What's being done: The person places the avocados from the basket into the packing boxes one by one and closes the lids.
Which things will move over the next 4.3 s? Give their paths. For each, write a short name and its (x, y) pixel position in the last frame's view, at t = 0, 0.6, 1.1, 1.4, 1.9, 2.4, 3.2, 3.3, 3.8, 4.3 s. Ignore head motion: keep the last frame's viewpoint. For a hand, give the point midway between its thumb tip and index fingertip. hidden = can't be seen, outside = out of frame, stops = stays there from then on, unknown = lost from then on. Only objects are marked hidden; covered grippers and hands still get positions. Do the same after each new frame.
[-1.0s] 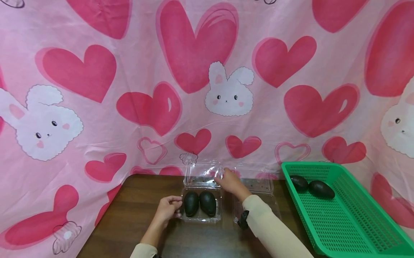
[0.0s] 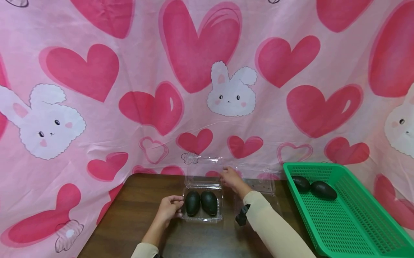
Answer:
clear plastic clamshell box: (203, 195) (203, 194) (203, 195) (203, 197) (203, 200) stops
right hand: (221, 171) (219, 166) (217, 168) (217, 172) (217, 183) (216, 196) (215, 209) (215, 210) (217, 213) (219, 209)

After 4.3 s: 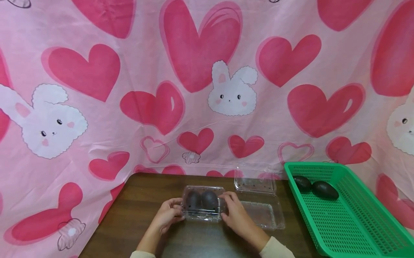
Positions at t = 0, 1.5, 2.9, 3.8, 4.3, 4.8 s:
clear plastic clamshell box: (203, 203) (203, 200) (200, 192) stops
left hand: (182, 209) (182, 209) (179, 198) (178, 197) (175, 189) (186, 185)
right hand: (220, 208) (223, 205) (219, 196) (219, 194) (228, 194) (249, 191)

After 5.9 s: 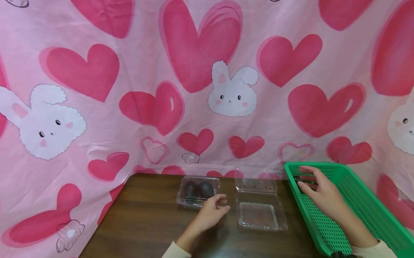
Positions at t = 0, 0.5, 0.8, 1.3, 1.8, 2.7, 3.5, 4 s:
left hand: (229, 205) (237, 209) (238, 211) stops
right hand: (300, 176) (318, 166) (323, 165) (329, 169) (327, 177) (323, 186) stops

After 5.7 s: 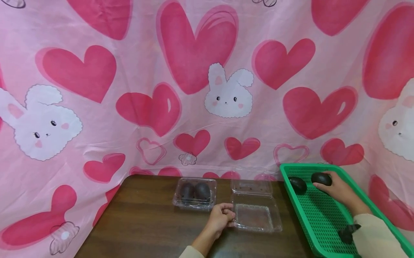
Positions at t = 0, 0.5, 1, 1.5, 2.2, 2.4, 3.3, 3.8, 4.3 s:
dark avocado: (322, 180) (314, 176) (306, 173) (294, 174) (277, 178) (273, 179) (255, 196) (250, 203) (247, 208)
right hand: (324, 179) (317, 175) (308, 173) (294, 173) (276, 179) (271, 180) (253, 193) (249, 200) (245, 204)

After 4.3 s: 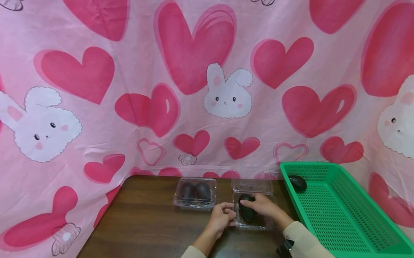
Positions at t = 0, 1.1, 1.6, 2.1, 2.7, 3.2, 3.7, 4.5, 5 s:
right hand: (245, 204) (245, 207) (251, 204) (256, 196) (264, 184) (277, 170) (290, 168) (297, 175) (297, 180)

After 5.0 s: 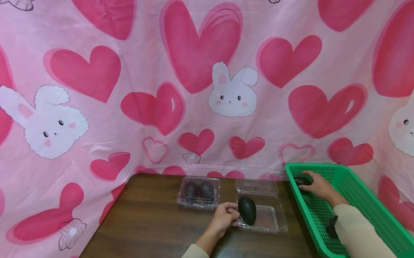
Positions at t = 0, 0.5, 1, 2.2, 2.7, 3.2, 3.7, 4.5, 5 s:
dark avocado: (303, 183) (302, 183) (301, 184) (301, 184) (304, 182) (306, 180) (308, 178) (305, 175) (298, 175)
right hand: (303, 181) (303, 183) (302, 186) (302, 186) (305, 184) (307, 181) (307, 178) (303, 174) (296, 175)

